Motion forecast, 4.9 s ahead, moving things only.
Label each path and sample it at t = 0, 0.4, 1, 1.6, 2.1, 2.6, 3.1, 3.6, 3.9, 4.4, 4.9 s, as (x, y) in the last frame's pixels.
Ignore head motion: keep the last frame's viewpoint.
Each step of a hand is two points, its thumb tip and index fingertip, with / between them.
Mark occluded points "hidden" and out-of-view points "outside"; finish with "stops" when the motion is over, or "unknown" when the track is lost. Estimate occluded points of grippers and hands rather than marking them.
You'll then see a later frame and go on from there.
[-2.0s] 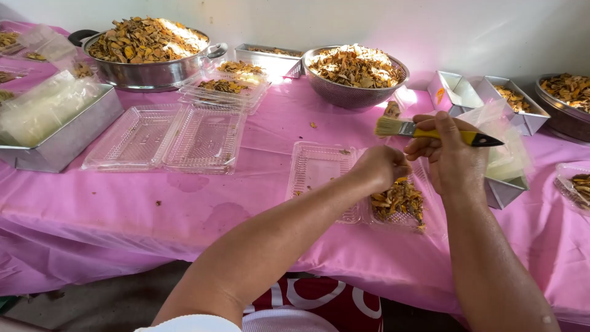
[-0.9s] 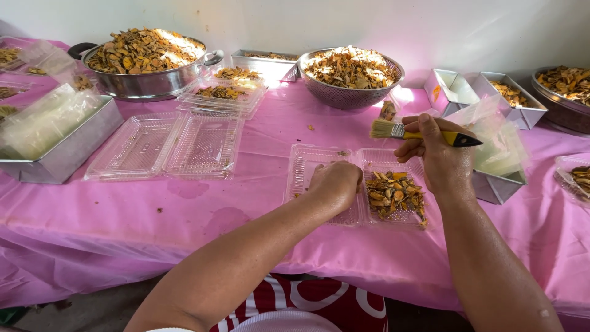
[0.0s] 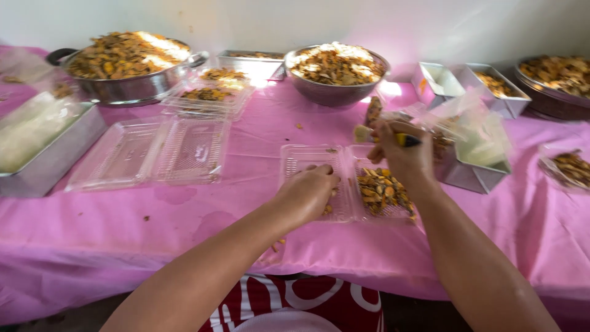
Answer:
yellow and black paintbrush: (387, 137) (385, 83) (384, 71) (374, 66) (380, 88) (373, 120) (345, 150) (349, 152) (348, 153) (351, 151) (352, 149)
clear plastic clamshell container with dried slices: (348, 184) (348, 184) (348, 184) (348, 184) (348, 184) (348, 184) (345, 198) (343, 188) (345, 188) stops
left hand: (331, 191)/(338, 189) (456, 301)/(499, 255) unknown
right hand: (381, 121)/(373, 132) (374, 72)/(381, 91) (377, 62)/(385, 75) (369, 54)/(374, 66) (373, 87)/(376, 89) (357, 119)/(359, 130) (343, 160)/(340, 161) (342, 164)/(345, 166) (344, 167)/(344, 168) (341, 168)/(341, 164) (347, 167)/(342, 162)

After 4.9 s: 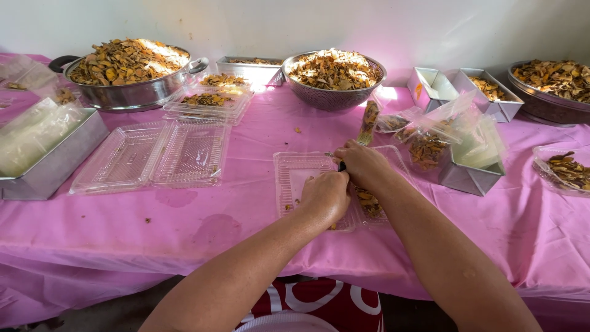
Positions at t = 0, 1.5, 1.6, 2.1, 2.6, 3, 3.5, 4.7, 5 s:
left hand: (343, 194)/(346, 189) (341, 182)/(343, 179) (341, 182)/(345, 178) (348, 192)/(346, 184) (349, 185)/(344, 182) (351, 196)/(354, 188) (350, 198)/(353, 193) (295, 231)/(297, 235) (289, 222)/(292, 224)
right hand: (347, 170)/(343, 166) (350, 170)/(339, 162) (350, 170)/(339, 162) (352, 169)/(336, 158) (352, 169)/(337, 157) (347, 168)/(338, 159) (349, 169)/(338, 157) (340, 158)/(337, 157) (339, 159)/(338, 157)

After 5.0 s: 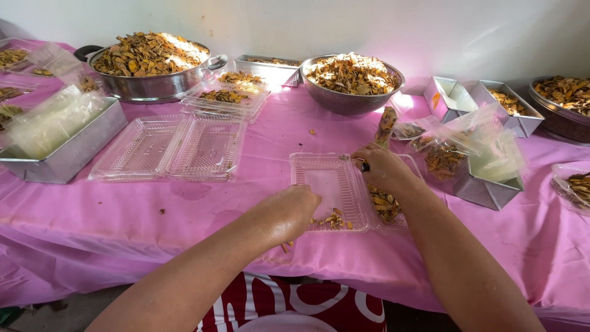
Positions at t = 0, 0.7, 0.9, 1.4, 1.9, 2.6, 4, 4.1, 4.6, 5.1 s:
small dried root slice: hidden hidden hidden hidden hidden hidden hidden hidden (317, 207) (320, 158)
left hand: (301, 223)/(303, 226) (332, 216)/(341, 218) (340, 227)/(345, 226) (330, 227)/(338, 222) (310, 225)/(328, 222) (306, 221)/(321, 224) (315, 229)/(316, 219) (314, 231)/(315, 223) (315, 204)/(323, 202) (322, 163)/(320, 155)
right hand: (354, 163)/(352, 161) (354, 162)/(352, 160) (354, 163)/(353, 160) (355, 163)/(353, 159) (354, 163)/(351, 159) (354, 162)/(351, 159) (353, 161)/(351, 158) (353, 160)/(351, 157) (359, 150)/(359, 147) (372, 135)/(367, 158)

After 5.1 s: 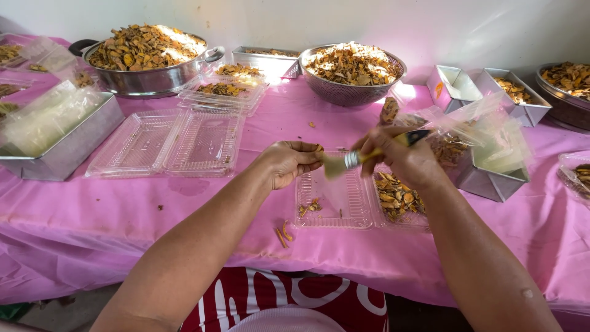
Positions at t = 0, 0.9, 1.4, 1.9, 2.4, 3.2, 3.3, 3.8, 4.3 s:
yellow and black paintbrush: (377, 152) (447, 115) (437, 119) (353, 157) stops
clear plastic clamshell container with dried slices: (371, 188) (371, 188) (371, 188) (363, 184) stops
small dried root slice: (319, 151) (416, 172) hidden hidden hidden hidden hidden hidden hidden
left hand: (321, 157)/(318, 148) (414, 175)/(418, 175) (348, 166)/(368, 164) (316, 182)/(323, 179) (324, 205)/(336, 212) (302, 209)/(311, 209) (305, 212)/(313, 211) (314, 208)/(311, 212) (313, 203)/(311, 209)
right hand: (371, 128)/(366, 151) (456, 91)/(436, 106) (441, 95)/(425, 115) (346, 166)/(344, 166) stops

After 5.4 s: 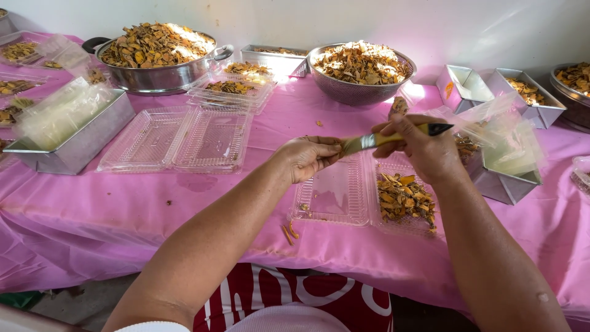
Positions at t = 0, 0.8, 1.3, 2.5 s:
yellow and black paintbrush: (395, 137) (427, 120) (403, 132) (393, 137)
small dried root slice: (341, 146) (410, 183) hidden hidden
left hand: (342, 149)/(339, 141) (409, 181)/(418, 184) (384, 188)/(395, 184) (330, 143)/(327, 137)
right hand: (393, 115)/(383, 133) (425, 100)/(415, 117) (394, 118)/(390, 130) (390, 120)/(379, 132)

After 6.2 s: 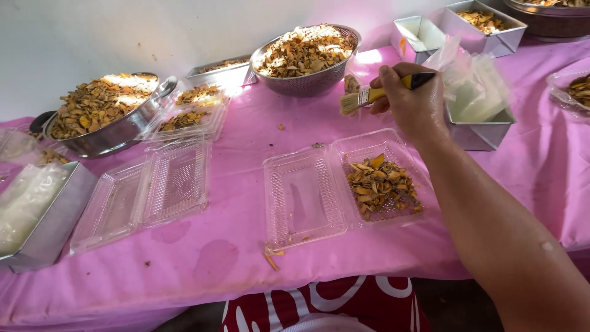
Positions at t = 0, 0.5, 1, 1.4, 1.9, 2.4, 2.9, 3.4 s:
yellow and black paintbrush: (387, 91) (396, 91) (392, 86) (388, 91) (385, 93) (383, 95) (376, 96) (353, 123)
thin dried orange root strips: (272, 258) (272, 258) (272, 258) (272, 258) (277, 255) (276, 259) (239, 218) (283, 167)
right hand: (379, 71)/(373, 89) (385, 74)/(382, 84) (382, 63)/(378, 80) (378, 67)/(373, 88) (376, 70)/(372, 92) (373, 72)/(370, 89) (367, 75)/(360, 92) (342, 113)/(335, 121)

